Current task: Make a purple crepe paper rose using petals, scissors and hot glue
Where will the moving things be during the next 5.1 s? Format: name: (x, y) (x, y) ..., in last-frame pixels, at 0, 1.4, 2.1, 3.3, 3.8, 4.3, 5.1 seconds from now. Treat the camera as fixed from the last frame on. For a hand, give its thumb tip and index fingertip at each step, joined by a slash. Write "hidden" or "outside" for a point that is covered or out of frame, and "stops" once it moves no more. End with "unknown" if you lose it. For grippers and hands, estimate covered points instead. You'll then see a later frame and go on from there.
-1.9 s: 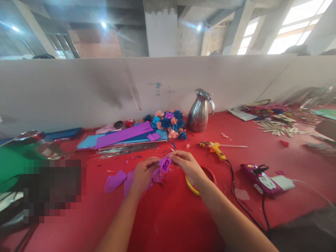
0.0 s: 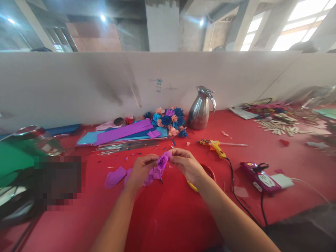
purple crepe paper rose: (163, 162) (165, 157) (164, 149) (170, 152) (168, 153) (169, 157) (167, 161)
right hand: (169, 159)/(168, 157) (168, 157)/(168, 154) (170, 156)/(172, 150) (173, 154)/(172, 149) (174, 153)/(171, 152) (174, 151)/(173, 156) (171, 152)/(172, 156)

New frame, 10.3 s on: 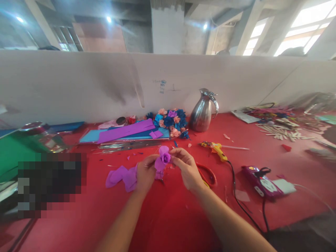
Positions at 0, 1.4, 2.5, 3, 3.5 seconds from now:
purple crepe paper rose: (164, 157) (162, 155) (156, 150) (160, 153) (160, 153)
right hand: (171, 157)/(171, 155) (171, 157)/(171, 156) (176, 151)/(175, 156) (169, 156)/(168, 165) (164, 162)/(163, 167)

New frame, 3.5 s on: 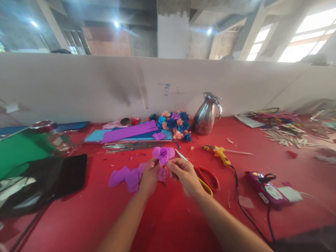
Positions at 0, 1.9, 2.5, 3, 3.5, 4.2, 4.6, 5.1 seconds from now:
purple crepe paper rose: (164, 155) (175, 161) (174, 160) (175, 164) (175, 163) (172, 163) (175, 167) (174, 165)
left hand: (166, 161)/(167, 158) (170, 164)/(171, 170) (170, 164)/(172, 167) (172, 168)/(176, 169) (171, 168)/(175, 168) (172, 168)/(170, 174) (174, 170)/(170, 177) (173, 170)/(167, 176)
right hand: (168, 163)/(166, 168) (181, 154)/(181, 160) (180, 154)/(175, 155) (180, 158)/(174, 157) (178, 156)/(178, 157) (179, 158)/(177, 156) (176, 160)/(177, 163) (178, 157)/(178, 159)

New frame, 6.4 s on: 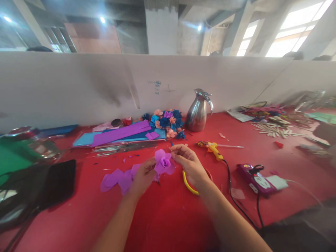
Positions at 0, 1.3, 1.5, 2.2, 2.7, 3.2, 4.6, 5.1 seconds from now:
purple crepe paper rose: (163, 162) (165, 165) (156, 157) (160, 157) (161, 157) (162, 158) (163, 161) (164, 165)
left hand: (163, 168)/(160, 173) (162, 168)/(162, 173) (155, 162)/(156, 166) (154, 160)/(157, 159) (154, 160)/(157, 159) (155, 161)/(160, 159) (154, 162)/(160, 162) (158, 168)/(164, 166)
right hand: (172, 155)/(171, 150) (178, 149)/(178, 155) (175, 153)/(175, 155) (168, 158)/(166, 157) (170, 159)/(169, 160) (171, 159)/(169, 159) (171, 158)/(164, 156) (167, 158)/(165, 161)

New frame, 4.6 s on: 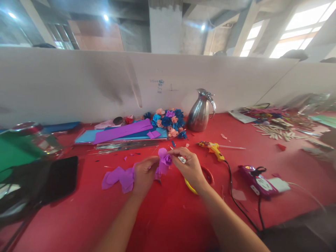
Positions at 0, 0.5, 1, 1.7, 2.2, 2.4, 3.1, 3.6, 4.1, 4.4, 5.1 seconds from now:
purple crepe paper rose: (165, 160) (166, 164) (167, 168) (167, 170) (162, 165) (160, 162) (159, 158) (161, 159) stops
left hand: (156, 161)/(162, 161) (159, 167)/(165, 165) (163, 166)/(168, 170) (165, 167)/(169, 173) (161, 167)/(164, 164) (157, 164)/(161, 161) (154, 163)/(159, 159) (153, 161)/(157, 158) (155, 162)/(158, 160) (155, 161)/(158, 157) (157, 161)/(160, 161)
right hand: (172, 157)/(166, 155) (169, 157)/(167, 160) (170, 158)/(170, 162) (169, 159)/(170, 165) (169, 160)/(167, 154) (172, 159)/(170, 152) (167, 163)/(165, 161) (171, 160)/(170, 161) (170, 159)/(168, 158) (169, 162)/(166, 159) (172, 160)/(167, 160)

